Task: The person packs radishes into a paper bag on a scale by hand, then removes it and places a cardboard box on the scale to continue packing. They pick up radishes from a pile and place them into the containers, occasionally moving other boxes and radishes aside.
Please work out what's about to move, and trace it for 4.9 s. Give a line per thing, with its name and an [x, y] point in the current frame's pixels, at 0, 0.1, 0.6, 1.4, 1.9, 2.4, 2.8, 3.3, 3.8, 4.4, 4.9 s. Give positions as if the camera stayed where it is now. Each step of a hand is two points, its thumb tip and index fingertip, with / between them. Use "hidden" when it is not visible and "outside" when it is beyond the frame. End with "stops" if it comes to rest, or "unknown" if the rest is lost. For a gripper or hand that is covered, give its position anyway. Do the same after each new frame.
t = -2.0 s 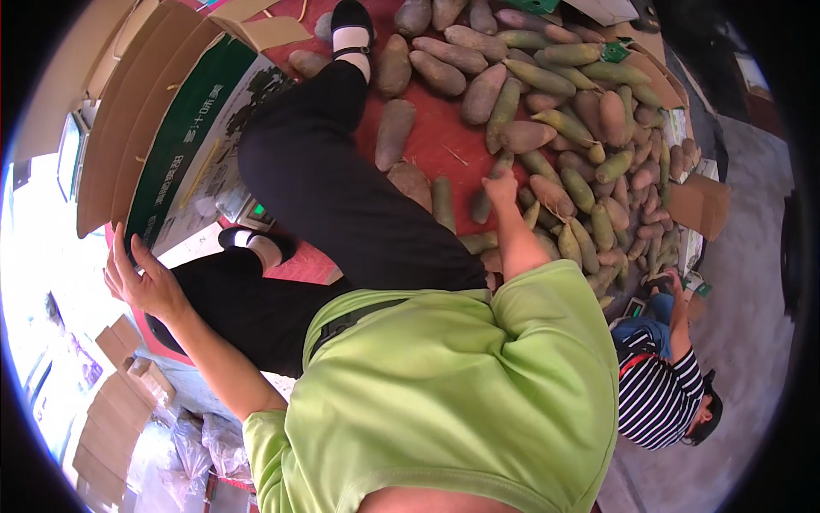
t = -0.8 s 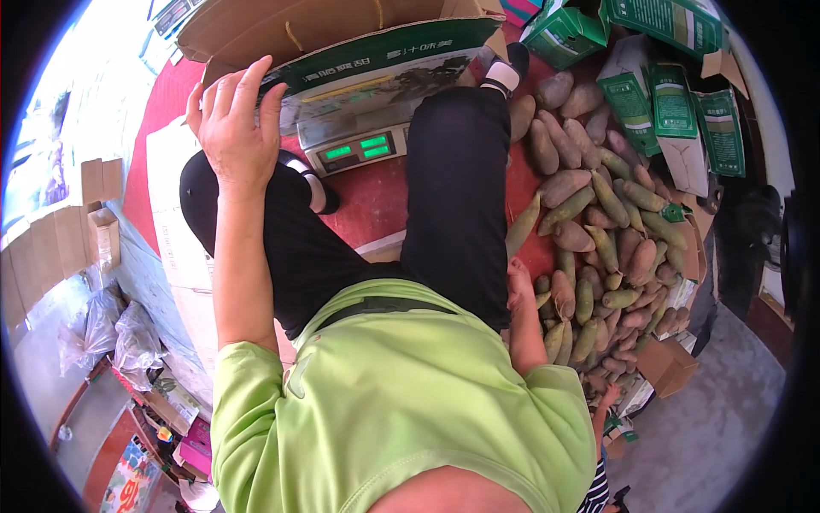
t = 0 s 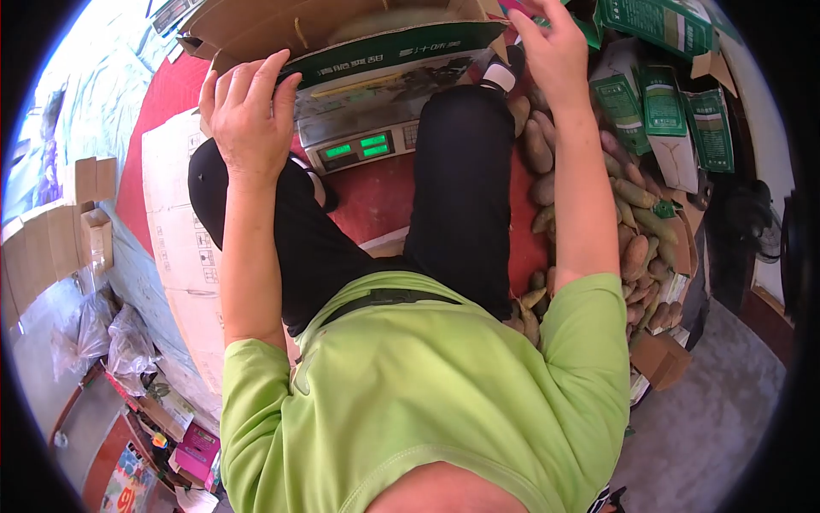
green and white cardboard gift box with rope handles: [359, 54] [357, 55] [349, 41] [349, 41] [324, 23] [262, 22] [143, 129] [178, 296] [212, 294] [182, 318] [182, 318]
left hand: [295, 73]/[285, 53] [292, 71]/[282, 51] [278, 73]/[267, 51] [276, 78]/[263, 50] [271, 87]/[268, 82] [184, 109]/[179, 113] [118, 232]/[117, 236] [158, 346]/[158, 345] [172, 349]/[171, 345] [191, 161]/[196, 149] [312, 89]/[318, 80]
right hand: [513, 16]/outside [537, 50]/[543, 32] [534, 154]/[535, 143] outside outside outside [163, 34]/[166, 30] [176, 246]/[177, 240] [180, 244]/[181, 240] outside [692, 70]/[672, 65]

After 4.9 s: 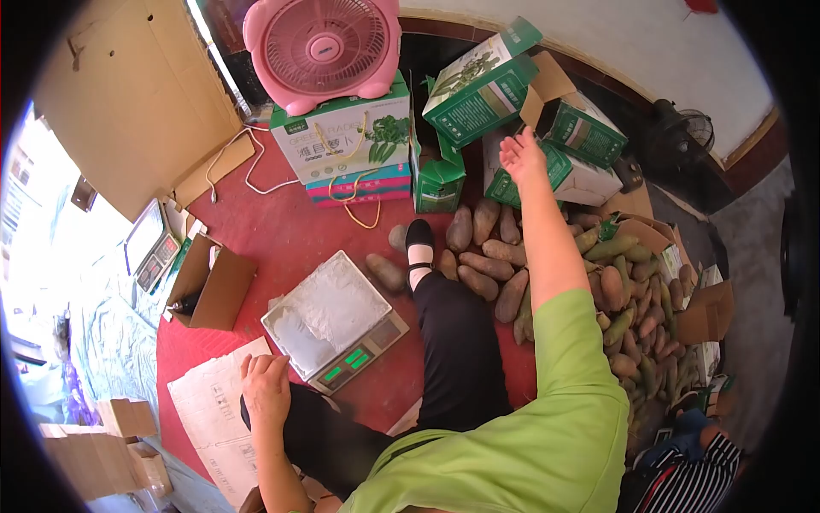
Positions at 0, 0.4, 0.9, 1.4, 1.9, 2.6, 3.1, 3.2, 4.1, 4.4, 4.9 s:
green and white cardboard gift box with green flap: [482, 92] [479, 91] [488, 191] [331, 219] [270, 304] [276, 317] [293, 313] [299, 312] [301, 310] stops
left hand: [285, 367]/[286, 360] [290, 364]/[293, 355] [280, 374]/[282, 365] [248, 373]/[210, 349] [257, 388]/[255, 381] [265, 377]/[258, 360] [273, 371]/[274, 363] [273, 367]/[274, 361] [271, 362]/[266, 355] stops
right hand: [527, 125]/[514, 135] [535, 104]/[526, 108] [519, 101]/[506, 99] [402, 139]/[343, 134] [322, 195]/[310, 200] [398, 229]/[399, 225] [490, 321]/[490, 322] [491, 343]/[492, 344] [525, 319]/[526, 331] [536, 316]/[540, 332] [527, 330]/[538, 339]

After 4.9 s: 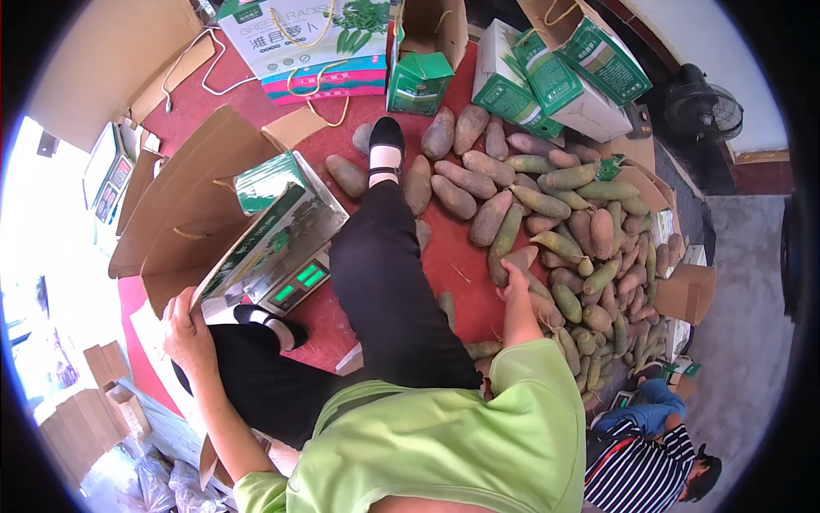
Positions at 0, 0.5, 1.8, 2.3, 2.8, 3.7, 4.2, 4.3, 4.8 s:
green and white cardboard gift box with green flap: [233, 221] [210, 234] [212, 231] [234, 226] [244, 228] [218, 229] [205, 242] [205, 254] [204, 235]
plump reddish radish: [518, 260] [471, 262] hidden hidden hidden hidden hidden hidden hidden
long green radish: [445, 310] [445, 310] [445, 310] [445, 310] [445, 310] [451, 234] [189, 203] [173, 229] hidden
right hand: [504, 259]/[514, 271] [483, 261]/[482, 258] [253, 155]/[244, 133] [461, 313]/[470, 300] [437, 344]/[448, 332] [449, 257]/[459, 235] [243, 211]/[217, 165] [219, 224]/[194, 189] [239, 198]/[229, 176]

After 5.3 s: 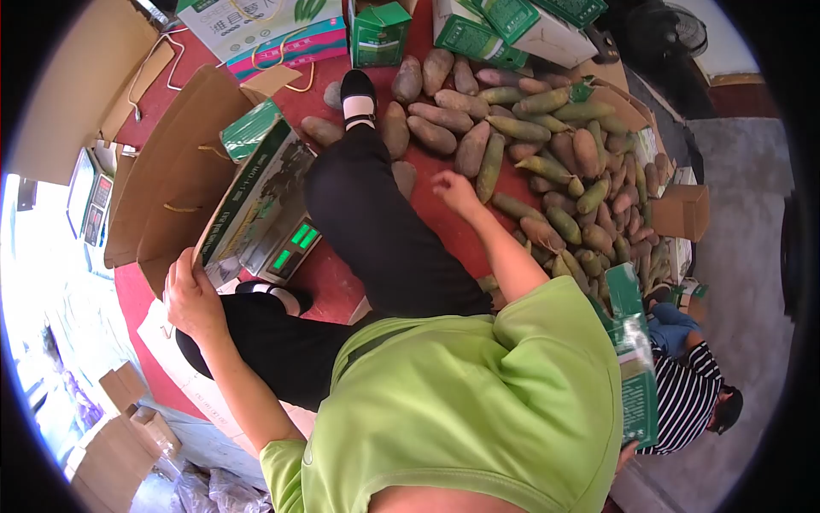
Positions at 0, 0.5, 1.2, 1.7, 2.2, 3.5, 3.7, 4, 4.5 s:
green and white cardboard gift box with green flap: [215, 186] [229, 178] [225, 179] [211, 193] [206, 200] [187, 216] [195, 212] [210, 201] [225, 190]
tapered green radish: [487, 283] [476, 252] [449, 244] hidden hidden [215, 201] stops
dark green radish: [515, 206] [515, 206] [515, 206] [515, 206] [515, 206] [515, 206] [515, 206] [505, 220] [488, 241]
right hand: [434, 190]/[433, 181] [438, 253]/[438, 245] [453, 257]/[462, 234] [445, 249]/[450, 236] [451, 238]/[458, 223] [362, 104]/[361, 95] [433, 171]/[435, 160] [473, 241]/[479, 223] [492, 257]/[496, 234]

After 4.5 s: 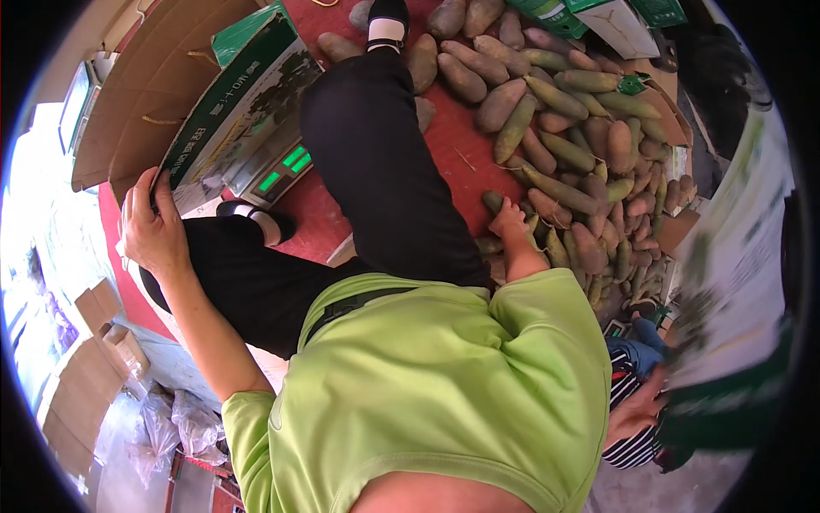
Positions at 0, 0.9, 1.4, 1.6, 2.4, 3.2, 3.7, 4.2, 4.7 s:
green and white cardboard gift box with green flap: [205, 103] [165, 117] [134, 129] [131, 137] [182, 116] [207, 98] [196, 112] [174, 123] [164, 134]
dark green radish: [497, 205] [467, 130] [424, 49] outside hidden hidden hidden hidden hidden
green radish with thin root: hidden hidden hidden hidden hidden [526, 229] [525, 232] [509, 152] hidden
left hand: [161, 174]/[154, 169] [164, 176]/[152, 176] [168, 189]/[153, 189] [164, 191]/[153, 186] [153, 182]/[144, 173] [149, 178]/[139, 166] [147, 178]/[141, 170] [149, 185]/[139, 178] [149, 184]/[139, 180]
right hand: [496, 222]/[506, 199] [484, 232]/[489, 213] [440, 78]/[440, 39] outside [465, 82]/[466, 70] [519, 253]/[525, 245] [535, 214]/[531, 222] [556, 119]/[541, 130] unknown

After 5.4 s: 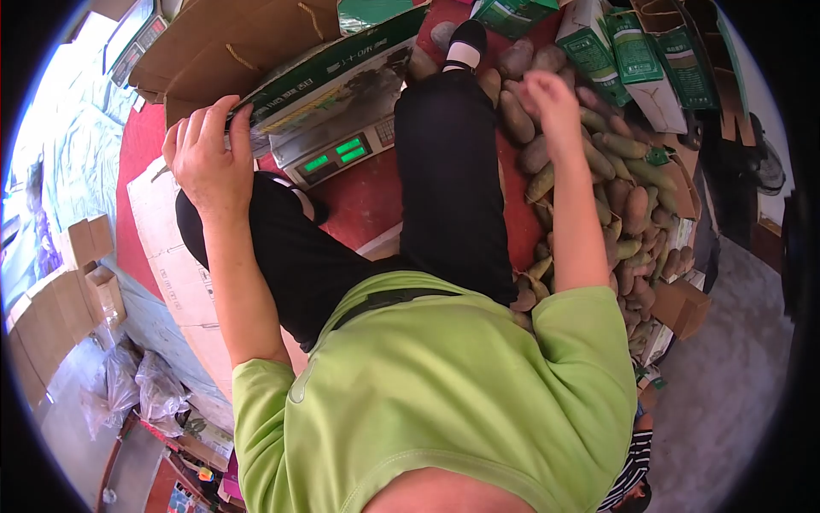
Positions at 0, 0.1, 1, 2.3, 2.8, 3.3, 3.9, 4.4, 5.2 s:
green and white cardboard gift box with green flap: [292, 67] [292, 64] [295, 49] [264, 56] [244, 65] [257, 65] [277, 63] [301, 57] [307, 46]
large brownish radish: hidden hidden [489, 167] outside [239, 14] [295, 52] stops
right hand: [529, 81]/[524, 74] [526, 126]/[523, 121] [473, 185]/[496, 172] [511, 18]/outside [278, 32]/outside outside [514, 144]/[514, 138] [489, 202]/[492, 197] [490, 197]/[492, 192]

